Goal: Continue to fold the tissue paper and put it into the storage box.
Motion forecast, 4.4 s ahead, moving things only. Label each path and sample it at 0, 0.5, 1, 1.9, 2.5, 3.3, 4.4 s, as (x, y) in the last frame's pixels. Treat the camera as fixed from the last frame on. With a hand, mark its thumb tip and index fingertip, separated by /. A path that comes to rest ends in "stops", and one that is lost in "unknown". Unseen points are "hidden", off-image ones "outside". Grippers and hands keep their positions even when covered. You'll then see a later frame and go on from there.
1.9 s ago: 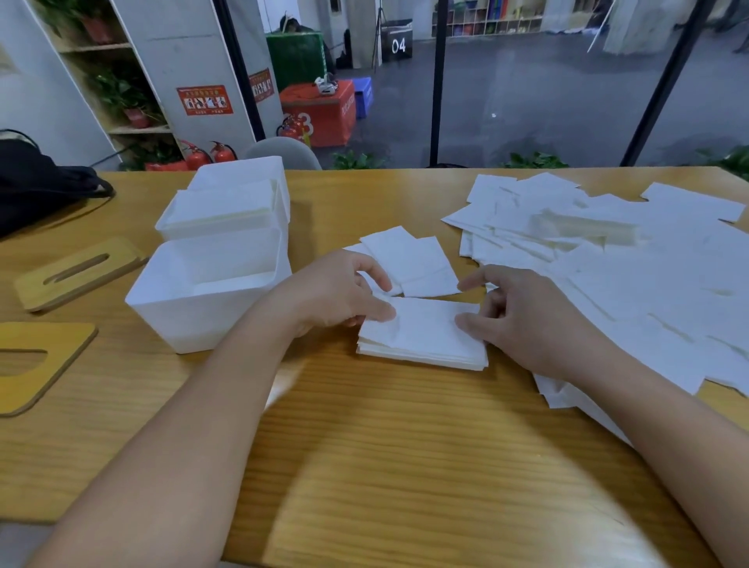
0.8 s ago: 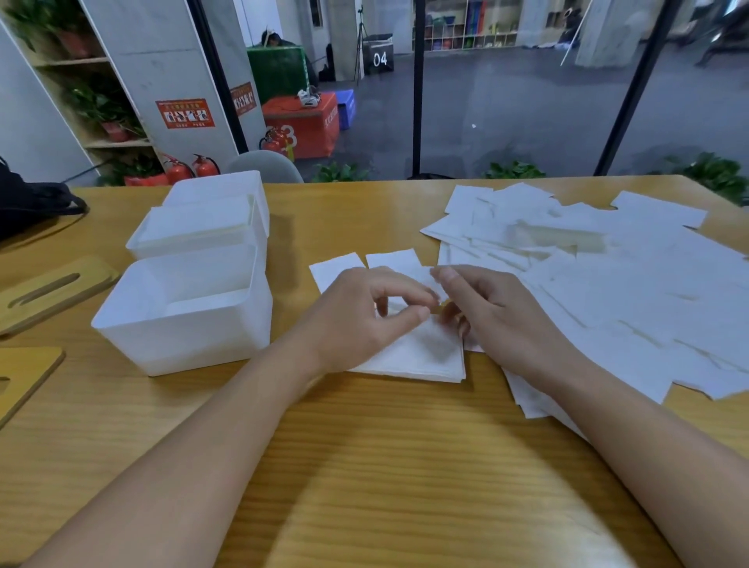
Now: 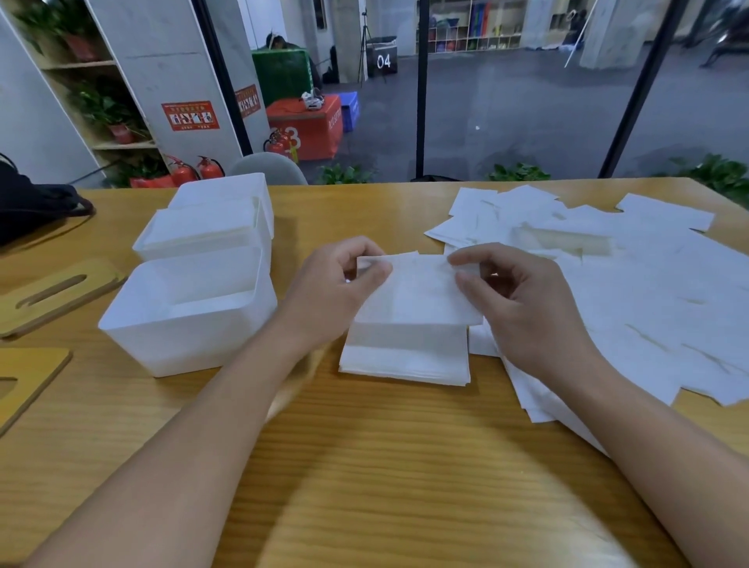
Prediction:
white tissue sheet: (418, 290) (404, 338) (406, 341) (406, 341) (406, 341) hidden hidden
white tissue sheet: (402, 280) (402, 280) (402, 280) (397, 279) (412, 281) (410, 345) hidden
white tissue sheet: (369, 299) (369, 299) (369, 299) (369, 299) (369, 299) (369, 299) (409, 318)
left hand: (385, 263)/(384, 280) (377, 297)/(381, 294) (370, 288)/(378, 298) (370, 272)/(380, 262) (378, 258)/(383, 268) (383, 314)/(383, 290) (410, 285)/(413, 290)
right hand: (463, 273)/(452, 266) (447, 328)/(442, 300) (433, 319)/(431, 309) (441, 291)/(424, 282) (457, 276)/(451, 278) (449, 326)/(443, 305) (420, 303)/(411, 263)

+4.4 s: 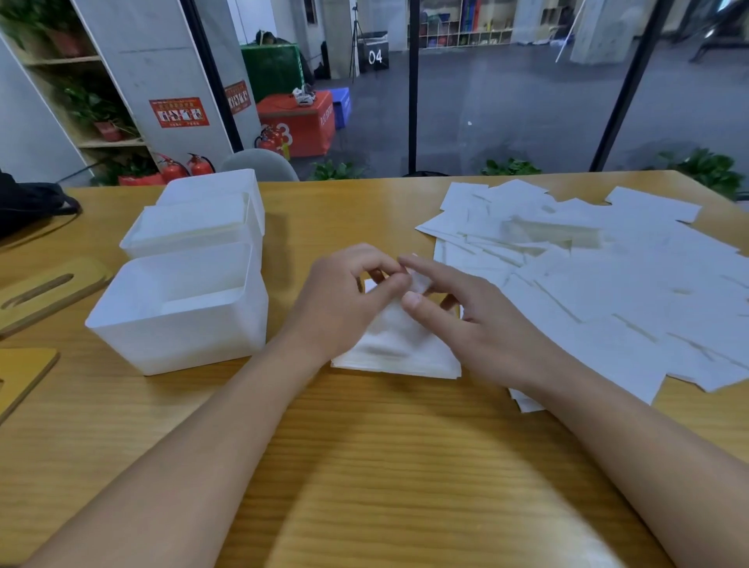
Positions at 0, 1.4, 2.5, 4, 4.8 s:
stack of folded white tissues: (396, 360) (404, 342) (403, 291) (400, 314) (334, 348)
white tissue sheet: (396, 309) (408, 331) hidden hidden hidden
left hand: (401, 278)/(403, 284) (395, 332)/(389, 289) (384, 293)/(363, 246) (371, 317)/(365, 263) (287, 331)/(252, 307)
right hand: (410, 296)/(400, 256) (427, 322)/(430, 288) (420, 298)/(427, 269) (417, 318)/(425, 289) (402, 310)/(428, 283)

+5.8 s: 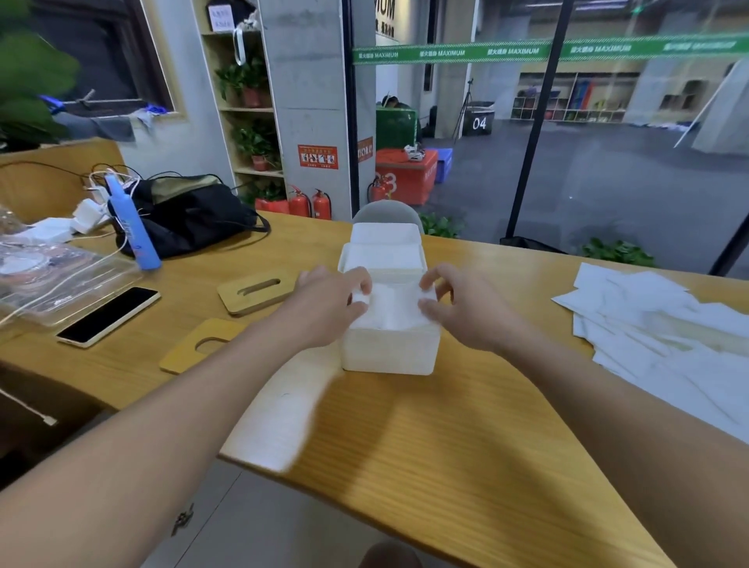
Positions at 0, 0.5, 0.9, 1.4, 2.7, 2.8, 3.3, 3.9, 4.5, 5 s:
white tissue sheet: hidden hidden hidden hidden (614, 391) (606, 387) (599, 389) (615, 381) (575, 400) (568, 405)
white tissue sheet: hidden hidden hidden hidden hidden hidden hidden hidden (576, 358) (558, 353)
left hand: (363, 297)/(367, 293) (363, 305)/(370, 305) (379, 315)/(366, 321) (461, 303)/(460, 308) (581, 388)/(589, 370) (566, 374)/(591, 366) (592, 390)/(608, 378) (574, 337)/(578, 343) (550, 370)/(537, 372) (546, 371)/(537, 374)
right hand: (419, 299)/(422, 289) (410, 315)/(423, 305) (408, 320)/(413, 313) (466, 313)/(469, 302) (607, 419)/(629, 397) (608, 416)/(624, 401) (627, 384)/(617, 384) (654, 364)/(644, 368) (622, 377)/(622, 366) (576, 362)/(586, 372)

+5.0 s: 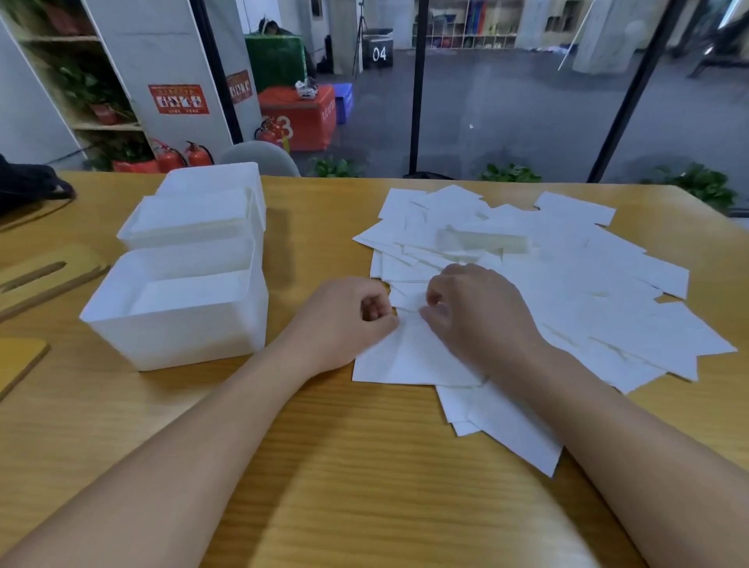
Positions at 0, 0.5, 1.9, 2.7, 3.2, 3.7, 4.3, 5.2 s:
white tissue sheet: (408, 295) (408, 290) (412, 310) (415, 360) (408, 361) stops
left hand: (397, 319)/(385, 325) (394, 301)/(394, 274) (385, 274)/(380, 285) (392, 330)/(381, 314) (393, 310)/(380, 319) (392, 311)/(382, 307) (392, 282)/(387, 294) (381, 268)/(384, 279)
right hand: (429, 302)/(440, 310) (444, 296)/(441, 304) (459, 273)/(457, 278) (452, 330)/(455, 324) (421, 311)/(431, 319) (410, 310)/(416, 289) (414, 324)/(451, 303) (455, 269)/(451, 277)

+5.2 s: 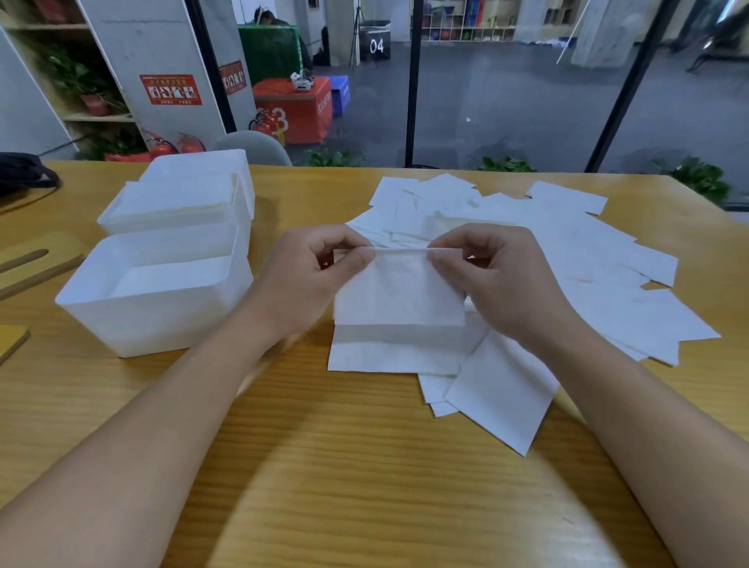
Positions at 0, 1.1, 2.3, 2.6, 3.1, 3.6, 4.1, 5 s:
white tissue sheet: (399, 287) (375, 346) (390, 342) (390, 342) hidden hidden hidden hidden
white tissue sheet: hidden (386, 279) (394, 269) (402, 274) (397, 332) (393, 341) stops
white tissue sheet: hidden hidden hidden hidden (397, 285) (397, 285) (394, 288) (392, 324)
left hand: (364, 253)/(367, 264) (374, 309)/(355, 308) (365, 265)/(380, 241) (361, 254)/(371, 238) (365, 305)/(357, 307) (368, 313)/(364, 300) (377, 313)/(370, 316) (386, 288)/(386, 298)
right hand: (439, 253)/(435, 261) (381, 328)/(380, 310) (418, 271)/(422, 215) (439, 253)/(432, 253) (431, 294)/(432, 290) (425, 315)/(429, 302) (414, 299)/(411, 300) (418, 292)/(417, 297)

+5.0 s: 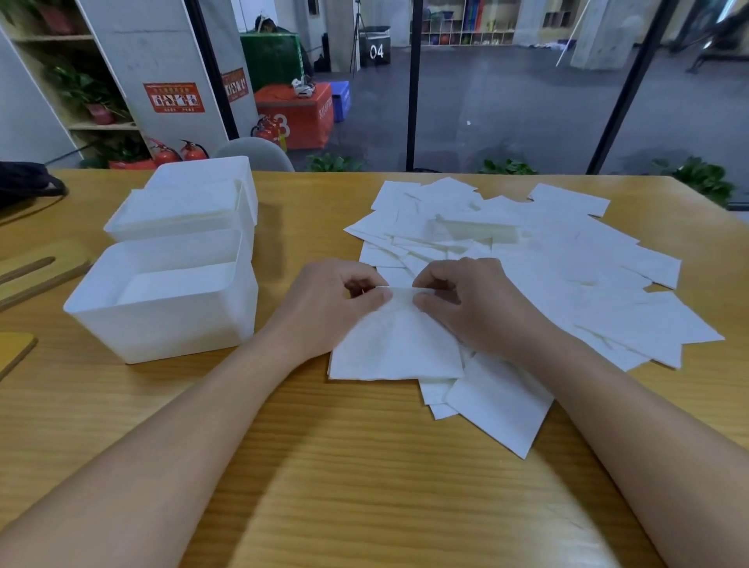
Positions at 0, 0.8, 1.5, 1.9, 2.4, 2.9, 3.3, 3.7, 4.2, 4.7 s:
white tissue sheet: (396, 328) (393, 289) (388, 343) (394, 332) (391, 347) (388, 351) (388, 351) (388, 351) hidden hidden
white tissue sheet: hidden hidden (399, 283) (399, 283) (399, 283) (383, 274) (408, 288) (392, 305) (390, 344) (387, 347)
left hand: (389, 293)/(389, 302) (344, 263)/(353, 252) (367, 305)/(372, 297) (362, 304)/(362, 297) (366, 320)/(362, 294) (380, 300)/(382, 263) (375, 277)/(379, 283) (363, 260)/(360, 261) (367, 314)/(362, 314) (379, 313)/(367, 317)
right hand: (421, 295)/(420, 301) (444, 262)/(440, 271) (424, 317)/(435, 322) (421, 298)/(437, 313) (409, 309)/(416, 301) (397, 301)/(387, 295) (416, 299)/(433, 283) (433, 276)/(435, 282) (420, 319)/(429, 311) (399, 305)/(414, 296)

